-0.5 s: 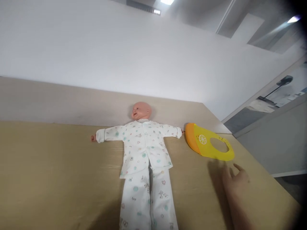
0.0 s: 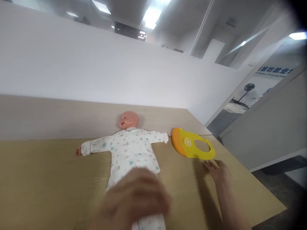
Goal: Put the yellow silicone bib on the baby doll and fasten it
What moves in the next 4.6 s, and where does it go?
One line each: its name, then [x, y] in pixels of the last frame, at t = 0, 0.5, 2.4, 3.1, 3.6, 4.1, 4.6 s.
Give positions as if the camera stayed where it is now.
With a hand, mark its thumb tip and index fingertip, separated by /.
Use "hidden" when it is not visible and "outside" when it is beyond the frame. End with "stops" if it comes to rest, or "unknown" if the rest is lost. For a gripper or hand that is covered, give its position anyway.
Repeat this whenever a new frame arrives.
yellow silicone bib with orange pocket: [191, 144] hidden [132, 142] [129, 141] [129, 141] [129, 143] [128, 145]

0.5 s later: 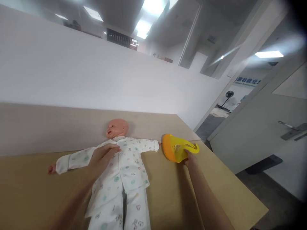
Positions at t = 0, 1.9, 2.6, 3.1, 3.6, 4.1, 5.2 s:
yellow silicone bib with orange pocket: hidden [118, 157] [116, 153] [116, 153] [117, 156] [115, 158] [114, 165]
baby doll in white pajamas: [121, 174] [121, 174] [121, 174] [121, 174] [119, 170] [118, 170] [115, 169]
left hand: [118, 147]/[120, 151] [103, 142]/[101, 147] [103, 142]/[102, 145] [107, 136]/[107, 141] [107, 144]/[107, 144] [105, 144]/[107, 145] [102, 143]/[108, 141]

